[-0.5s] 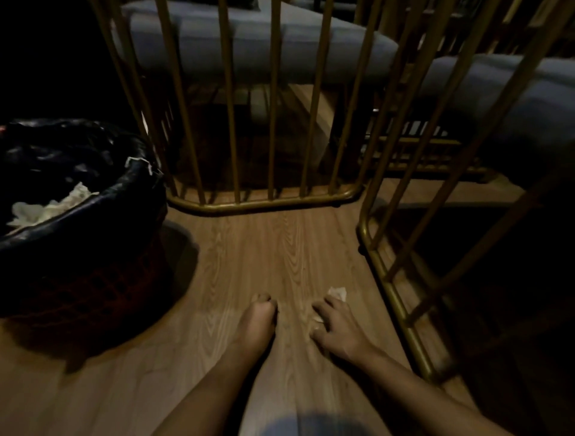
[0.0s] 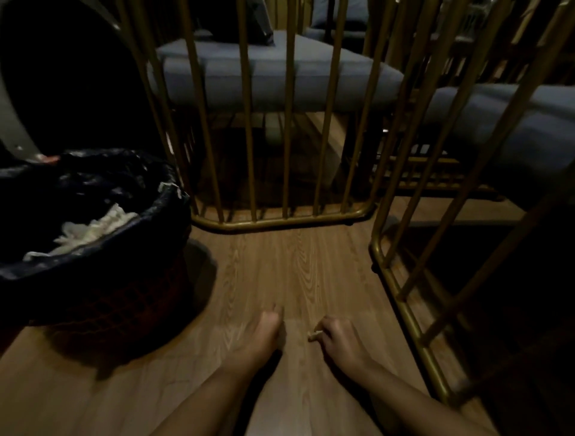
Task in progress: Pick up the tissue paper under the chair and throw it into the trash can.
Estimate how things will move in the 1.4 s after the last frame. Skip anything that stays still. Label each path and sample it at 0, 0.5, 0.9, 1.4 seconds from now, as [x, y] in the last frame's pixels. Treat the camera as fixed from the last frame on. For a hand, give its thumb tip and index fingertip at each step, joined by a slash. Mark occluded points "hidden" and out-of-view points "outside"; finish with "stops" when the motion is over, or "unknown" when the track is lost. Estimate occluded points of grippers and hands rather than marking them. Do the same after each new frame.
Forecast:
small white tissue paper: [314, 335] [151, 174] hidden hidden
left hand: [276, 325]/[280, 318] [80, 186]/[88, 186] [101, 251]/[108, 240] [82, 267]/[107, 228]
right hand: [319, 332]/[315, 338] [156, 171]/[150, 172] [130, 182]/[126, 169] [127, 181]/[130, 184]

